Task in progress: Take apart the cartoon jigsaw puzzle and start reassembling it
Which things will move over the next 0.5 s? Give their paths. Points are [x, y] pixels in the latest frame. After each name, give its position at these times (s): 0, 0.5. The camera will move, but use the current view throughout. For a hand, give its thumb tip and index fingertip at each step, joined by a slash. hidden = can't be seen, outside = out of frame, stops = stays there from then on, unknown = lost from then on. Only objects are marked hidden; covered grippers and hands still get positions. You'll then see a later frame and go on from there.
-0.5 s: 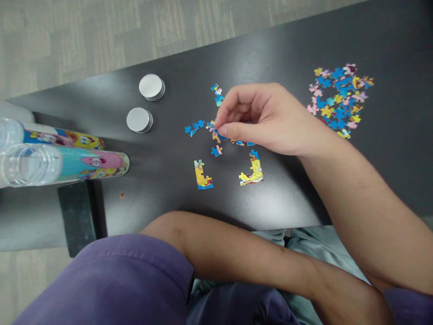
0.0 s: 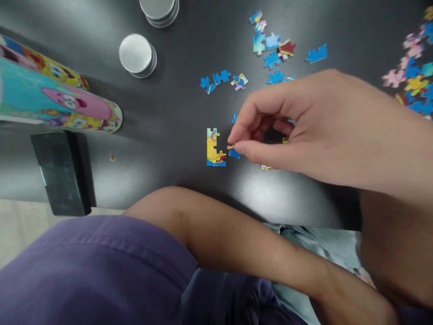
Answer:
blue and red jigsaw piece: [233, 151] [229, 161]
right hand: [245, 147]/[237, 153] [239, 152]/[228, 161]

